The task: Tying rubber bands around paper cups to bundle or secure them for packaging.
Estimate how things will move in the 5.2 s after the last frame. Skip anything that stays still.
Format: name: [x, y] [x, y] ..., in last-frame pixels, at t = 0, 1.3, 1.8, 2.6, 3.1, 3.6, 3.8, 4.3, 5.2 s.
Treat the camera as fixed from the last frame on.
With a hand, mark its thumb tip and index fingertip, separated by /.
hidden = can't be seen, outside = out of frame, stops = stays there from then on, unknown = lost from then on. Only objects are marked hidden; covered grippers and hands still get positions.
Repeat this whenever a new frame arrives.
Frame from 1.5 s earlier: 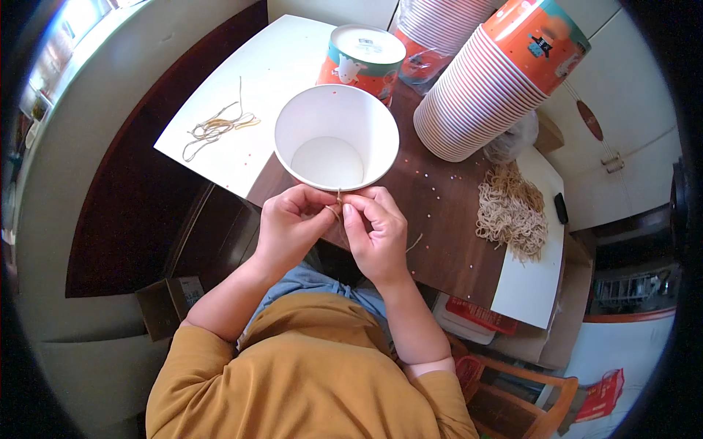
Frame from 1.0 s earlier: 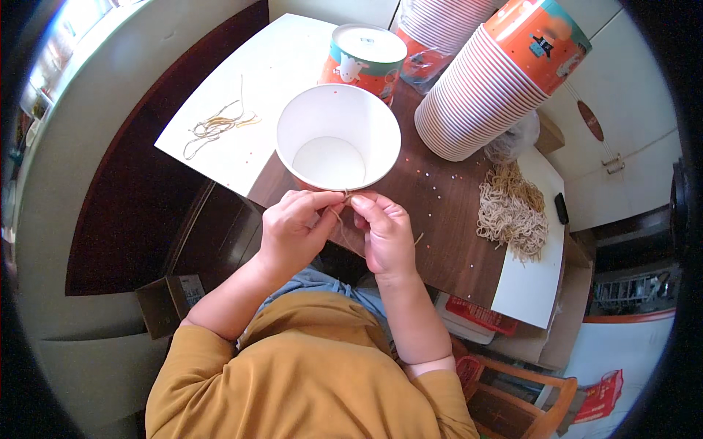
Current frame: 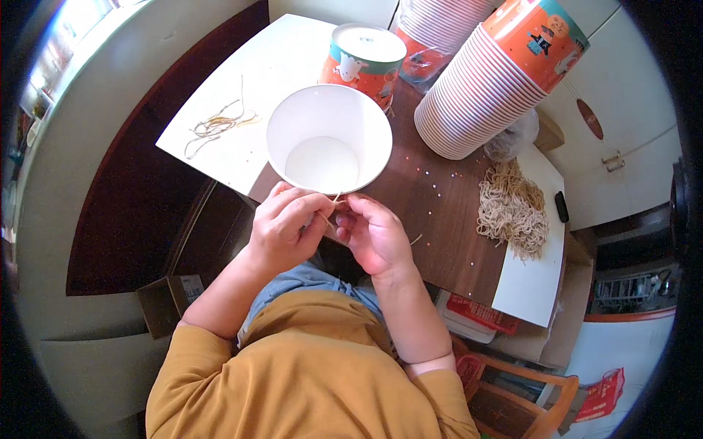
orange paper bucket with teal band: [328, 140] [382, 165] [441, 200] [443, 207] [443, 207] [443, 207] [443, 207] [443, 207] [442, 180]
piece of tan twine: [334, 209] [323, 167] [386, 190] [427, 203] [462, 194] [454, 227] [439, 221] [426, 216] [403, 212]
left hand: [325, 210]/[327, 204] [222, 106]/[243, 111] [353, 144]/[361, 141] [440, 164]/[437, 165] [464, 168]/[464, 159] [424, 173]/[440, 163] [401, 149]/[414, 138] [400, 158]/[409, 152] [391, 197]/[393, 196]
right hand: [353, 193]/[344, 195] [409, 220]/[413, 216] [465, 207]/[464, 173] [451, 168]/[454, 161] [483, 159]/[477, 158] [444, 175]/[439, 175] [426, 167]/[426, 173] [416, 160]/[416, 170] [417, 234]/[428, 213]

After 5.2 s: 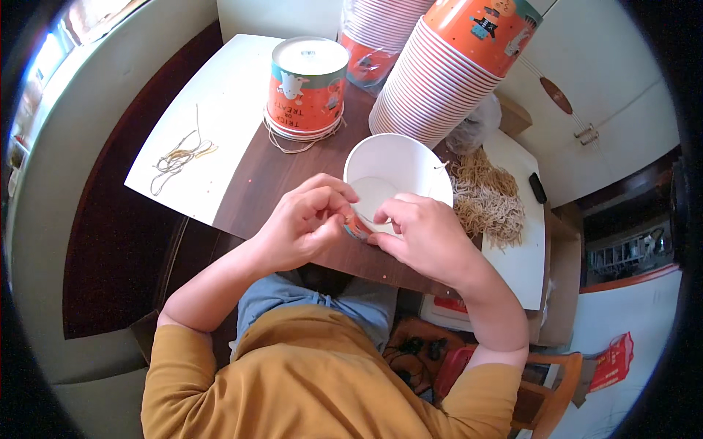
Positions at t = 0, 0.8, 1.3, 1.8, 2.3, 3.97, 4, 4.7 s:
orange paper bucket with teal band: [393, 187] [375, 212] [387, 205] [378, 207] [338, 180] [319, 180] [319, 180] [311, 191]
piece of tan twine: [358, 225] [361, 219] [351, 226] [340, 247] [333, 232] [327, 234] [327, 234] [321, 211]
left hand: [341, 213]/[345, 210] [337, 233]/[340, 229] [342, 237]/[343, 235] [328, 256]/[325, 250] [326, 241]/[322, 236] [316, 257]/[315, 253] [317, 256]/[315, 253] [308, 239]/[301, 238]
right hand: [376, 244]/[385, 221] [375, 204]/[377, 190] [363, 249]/[367, 241] [352, 269]/[356, 259] [341, 248]/[343, 237] [345, 231]/[333, 233] [343, 230]/[331, 233] [308, 241]/[317, 235]

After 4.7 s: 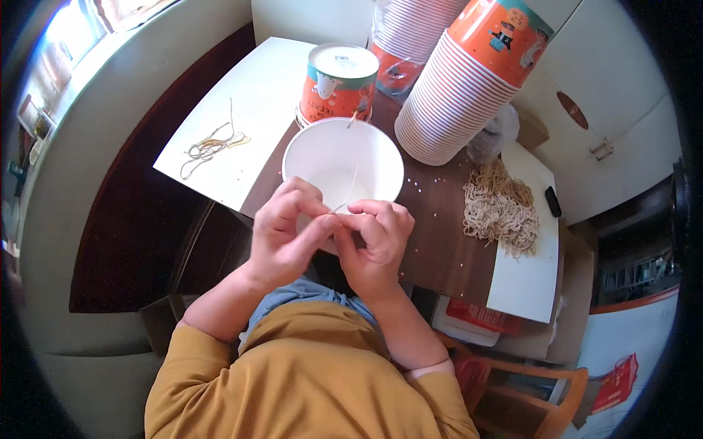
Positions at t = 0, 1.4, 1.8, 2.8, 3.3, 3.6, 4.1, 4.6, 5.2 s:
orange paper bucket with teal band: [343, 173] [335, 32] [351, 82] [348, 77] stops
orange paper bucket with teal band: [500, 38] [500, 38] [500, 38] [500, 38] [500, 38] [488, 27] outside [466, 181] [381, 206]
piece of tan twine: [347, 200] hidden [322, 139] [322, 139] [322, 139] [322, 139] hidden hidden hidden
left hand: [335, 221]/[328, 220] [324, 76]/[284, 10] [342, 112]/[319, 68] [402, 288]/[454, 238] [543, 325]/[575, 269] [484, 352]/[585, 323] [491, 87]/[444, 24] [424, 141]/[417, 93] [340, 174]/[340, 170]
right hand: [333, 227]/[343, 220] [378, 61]/[397, 26] [372, 111]/[382, 91] [590, 313]/[614, 261] [539, 35]/[560, 14] [515, 15]/[524, 2] outside [512, 206]/[499, 194] [476, 188]/[482, 193]

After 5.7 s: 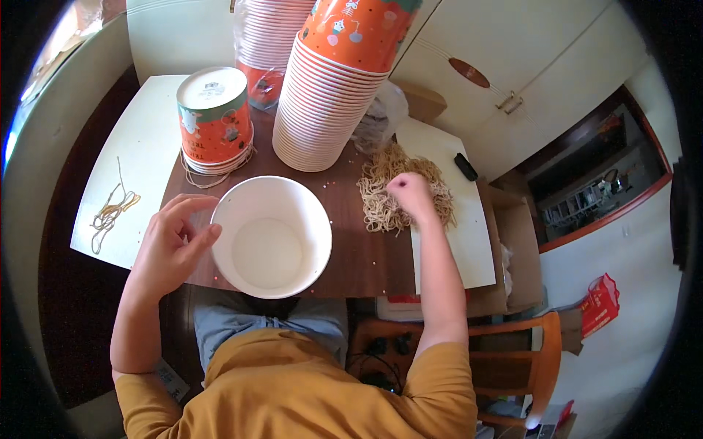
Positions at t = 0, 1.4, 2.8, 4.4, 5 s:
piece of tan twine: [389, 195] [394, 148] [289, 243] [278, 229] [339, 227]
left hand: [213, 228]/[212, 205] [367, 205]/[358, 167] [284, 204]/[269, 200] [252, 241]/[249, 233] [235, 263]/[235, 249]
right hand: [391, 184]/[393, 185] [425, 103]/[407, 112] [310, 212]/[279, 120] [266, 234]/[263, 228] [258, 252]/[256, 250]

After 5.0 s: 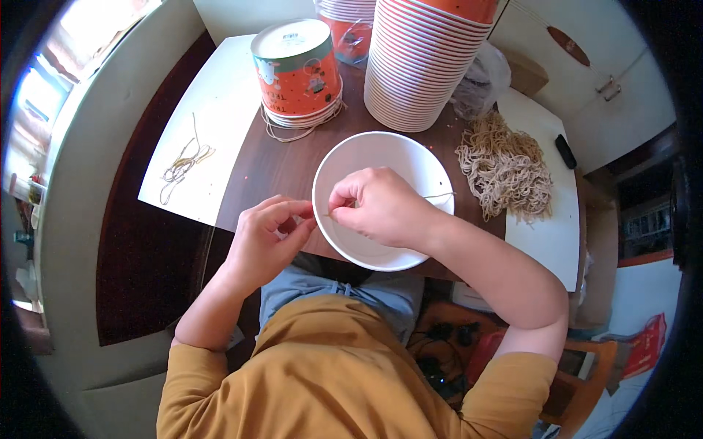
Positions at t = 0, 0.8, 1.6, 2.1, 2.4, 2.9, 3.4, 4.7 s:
orange paper bucket with teal band: [382, 201] [382, 201] [382, 201] [382, 201] [385, 204] [381, 206] [384, 182] [367, 197]
piece of tan twine: [433, 196] [435, 196] [435, 198] [432, 199] [430, 199] [339, 231] [331, 222] [335, 259]
left hand: [310, 223]/[311, 207] [310, 223]/[312, 210] [310, 228]/[312, 214] [312, 228]/[313, 217] [317, 230]/[314, 225] [305, 231]/[306, 229] [310, 216]/[317, 212] [321, 271]/[329, 260]
right hand: [337, 214]/[335, 210] [334, 211]/[333, 210] [334, 216]/[333, 214] [331, 217]/[328, 215] [333, 219]/[331, 217] [351, 282]/[346, 203] [357, 237]/[344, 209] [350, 267]/[339, 243]

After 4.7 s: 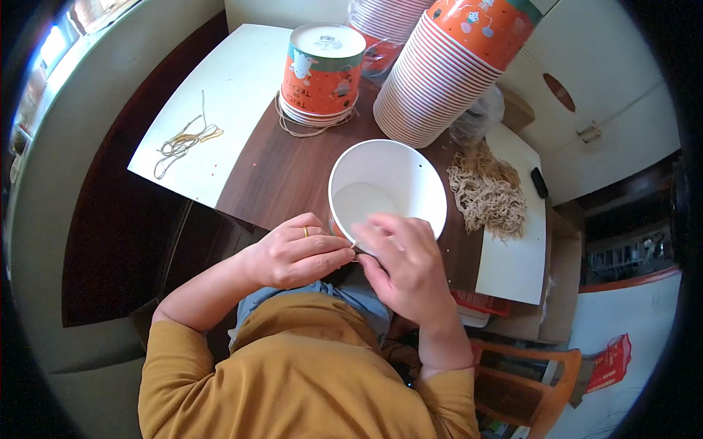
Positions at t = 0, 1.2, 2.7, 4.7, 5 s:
orange paper bucket with teal band: [387, 198] [346, 163] [361, 161] [452, 229] [452, 229]
piece of tan twine: [355, 249] [328, 234] [336, 227] [387, 166] [470, 212]
left hand: [337, 260]/[350, 249] [324, 225]/[323, 221] [327, 220]/[328, 221] [410, 195]/[411, 183] [406, 184]/[403, 162]
right hand: [367, 257]/[365, 233] [343, 230]/[332, 219] [354, 222]/[337, 221] [410, 165]/[393, 170] [497, 161]/[484, 169]

